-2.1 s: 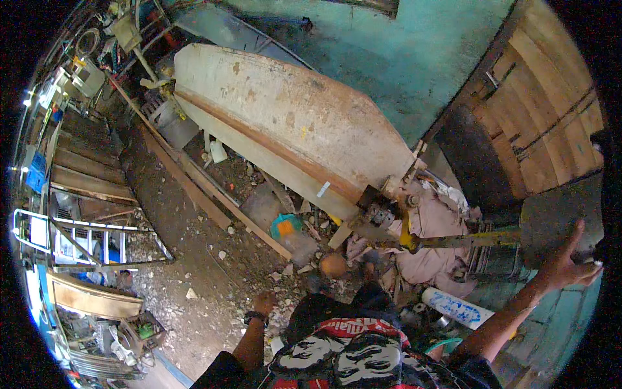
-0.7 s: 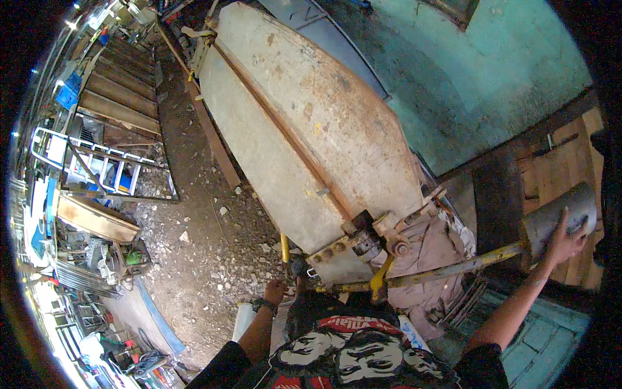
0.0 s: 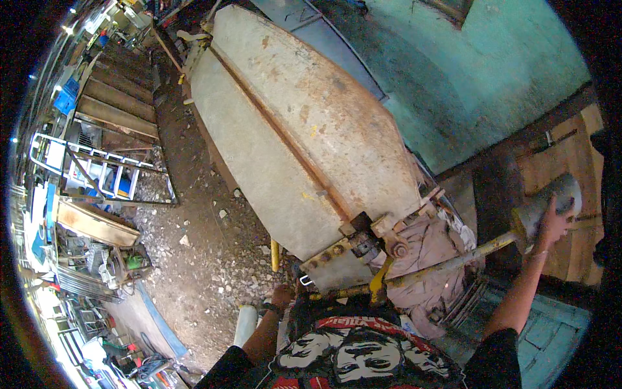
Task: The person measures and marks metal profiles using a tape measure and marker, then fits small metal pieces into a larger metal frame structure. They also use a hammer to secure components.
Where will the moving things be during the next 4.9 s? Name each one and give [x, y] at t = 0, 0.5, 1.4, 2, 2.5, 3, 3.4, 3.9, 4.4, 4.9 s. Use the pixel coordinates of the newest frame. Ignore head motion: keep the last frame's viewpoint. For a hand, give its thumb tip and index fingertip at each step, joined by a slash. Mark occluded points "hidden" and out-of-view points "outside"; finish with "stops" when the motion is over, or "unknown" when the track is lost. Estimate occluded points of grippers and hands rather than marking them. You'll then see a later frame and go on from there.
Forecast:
small metal strip: [321, 194] [321, 194] [321, 194] [321, 194] [322, 185] [325, 188] [327, 189] [323, 195] [313, 207] [302, 211]
bending brake arm with cylindrical counterweight: [546, 214] [534, 206] [530, 208] [555, 217] [567, 284] [512, 369] [502, 388] [502, 388] hidden hidden
yellow clamp lever of the bending brake: [381, 275] [381, 275] [381, 275] [381, 275] [381, 275] [381, 275] [381, 275] [388, 273] [455, 208] [461, 197]
left hand: [294, 289]/[294, 287] [324, 305]/[324, 300] [332, 302]/[332, 299] [320, 283]/[321, 281] [317, 182]/[318, 194] [325, 186]/[322, 193] [327, 189]/[321, 195] [332, 199]/[324, 192] [322, 203]/[314, 202] [310, 209]/[308, 207]
right hand: [552, 193]/[574, 201] [540, 187]/[558, 190] [557, 185]/[567, 182] [586, 205]/[595, 202] unknown

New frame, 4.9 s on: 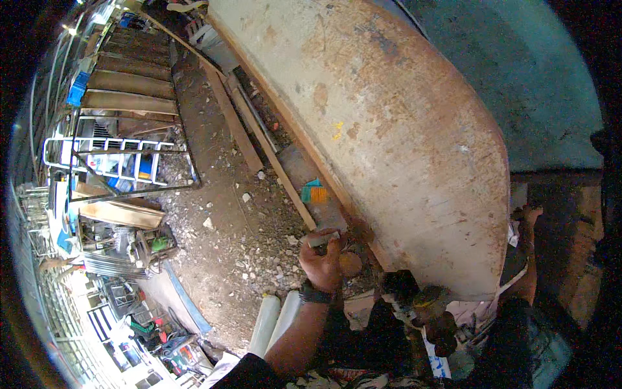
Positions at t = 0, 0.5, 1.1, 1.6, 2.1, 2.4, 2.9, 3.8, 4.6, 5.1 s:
small metal strip: [324, 238] [346, 227] [356, 230] [354, 230] [353, 235] [354, 232] [355, 231] [354, 231] [347, 235] [347, 235]
yellow clamp lever of the bending brake: [521, 213] hidden hidden hidden hidden hidden hidden hidden [520, 268] [442, 334]
left hand: [334, 240]/[331, 236] [329, 238]/[332, 232] [341, 240]/[344, 235] [339, 238]/[338, 233] [341, 244]/[337, 238] [350, 236]/[349, 231] [353, 232]/[350, 230] [358, 229]/[354, 230] [328, 262]/[333, 256] [278, 274]/[283, 270]
right hand: [536, 207]/[536, 205] [546, 215]/[543, 212] [551, 222]/[546, 217] [551, 225]/[546, 219] [550, 226]/[544, 221] [550, 229]/[544, 223] [551, 229]/[545, 223] [556, 223]/[548, 214] [564, 278]/[554, 258] [464, 339]/[458, 334]

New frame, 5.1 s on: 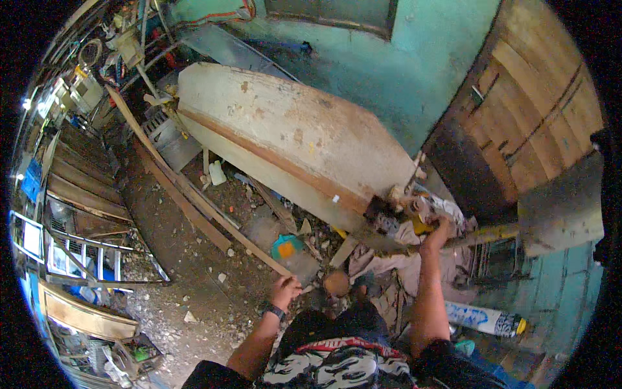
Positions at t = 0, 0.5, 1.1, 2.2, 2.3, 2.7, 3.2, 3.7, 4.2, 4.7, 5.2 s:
bending brake arm with cylindrical counterweight: [560, 208] [560, 208] [548, 181] [517, 140] [515, 138] [512, 139] [514, 140] [520, 142] [549, 169] [557, 218] [564, 209]
yellow clamp lever of the bending brake: [424, 228] [411, 236] stops
left hand: [294, 279]/[296, 278] [303, 280]/[304, 279] [327, 237]/[323, 232] [329, 217]/[323, 208] [331, 216]/[324, 207] [330, 214]/[323, 206] [335, 211]/[327, 201] [333, 213]/[326, 203] [333, 213]/[328, 202] [328, 207]/[327, 198] [332, 207]/[328, 196]
right hand: [438, 219]/[433, 222] [517, 243]/[528, 234] [570, 169]/[590, 177] [518, 119]/[541, 122] [517, 119]/[540, 121] [513, 119]/[535, 118] [529, 110]/[540, 108] [541, 109]/[542, 105] [586, 153]/[588, 143] unknown

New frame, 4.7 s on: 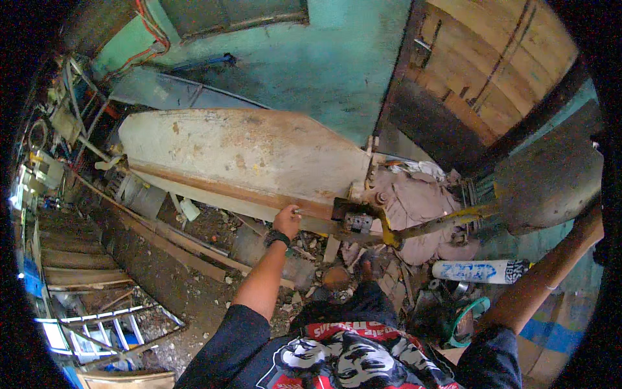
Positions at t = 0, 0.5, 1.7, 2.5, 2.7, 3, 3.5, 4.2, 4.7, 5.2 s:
small metal strip: [297, 211] [296, 212] [302, 230] [227, 238] [218, 238] [205, 242] [213, 241] [185, 232] [165, 252] [132, 273]
yellow clamp lever of the bending brake: [386, 229] [386, 229] [404, 149] hidden hidden hidden hidden hidden hidden hidden
left hand: [300, 217]/[297, 207] [304, 215]/[296, 205] [307, 241]/[298, 237] [205, 237]/[216, 235] [192, 238]/[206, 238] [181, 255]/[193, 247] [196, 261]/[191, 247] [178, 257]/[168, 258] [161, 276]/[154, 283] [132, 288]/[118, 284]

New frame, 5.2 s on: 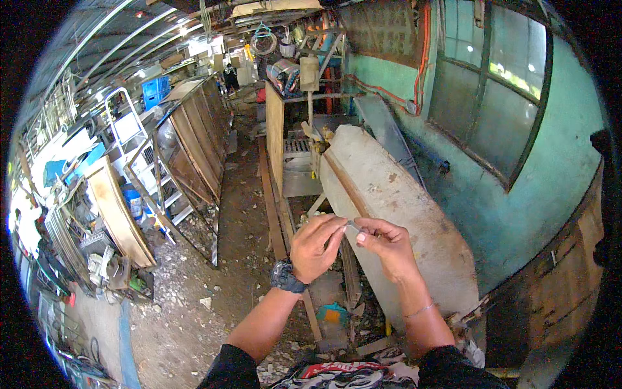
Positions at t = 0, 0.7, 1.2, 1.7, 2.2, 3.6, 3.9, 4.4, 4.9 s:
small metal strip: [353, 226] [300, 224] [307, 234] [242, 232] [219, 208] [221, 127] [223, 112] [226, 107] [232, 99]
left hand: [342, 231]/[343, 220] [289, 222]/[291, 214] [289, 226]/[294, 218] [235, 239]/[230, 220] [209, 212]/[212, 207] [210, 134]/[213, 135] [220, 112]/[222, 114] [223, 106]/[226, 108] [230, 98]/[233, 100]
right hand: [357, 239]/[357, 226] [302, 229]/[300, 219] [302, 241]/[302, 225] [256, 228]/[254, 229] [232, 202]/[224, 212] [225, 125]/[224, 127] [223, 111]/[224, 113] [226, 107]/[227, 109] [232, 97]/[233, 99]

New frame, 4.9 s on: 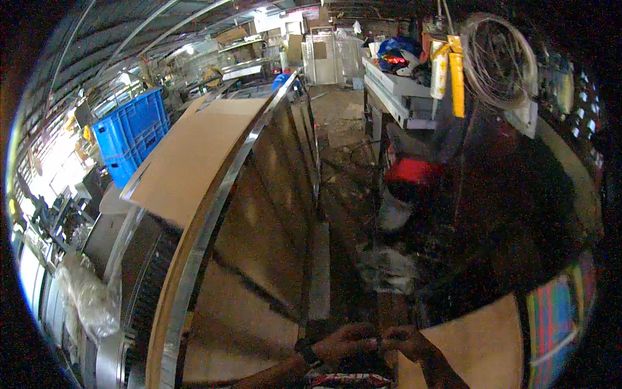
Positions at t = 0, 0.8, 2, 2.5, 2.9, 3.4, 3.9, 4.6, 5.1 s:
small metal strip: [379, 341] [369, 135] hidden hidden [335, 69] [327, 60] [322, 58] [315, 63] [307, 65]
left hand: [375, 336]/[379, 333] [336, 91]/[343, 82] [334, 44]/[334, 38] [330, 72]/[331, 70] [320, 82]/[319, 83] [323, 66]/[322, 66] [321, 59]/[321, 59] [314, 63]/[314, 64] [306, 66]/[306, 66]
right hand: [385, 338]/[382, 336] [370, 135]/[369, 138] [346, 90]/[347, 91] [357, 97]/[356, 99] [335, 68]/[335, 69] [328, 60]/[327, 61] [324, 57]/[323, 58] [329, 67]/[330, 68] [336, 75]/[337, 75]

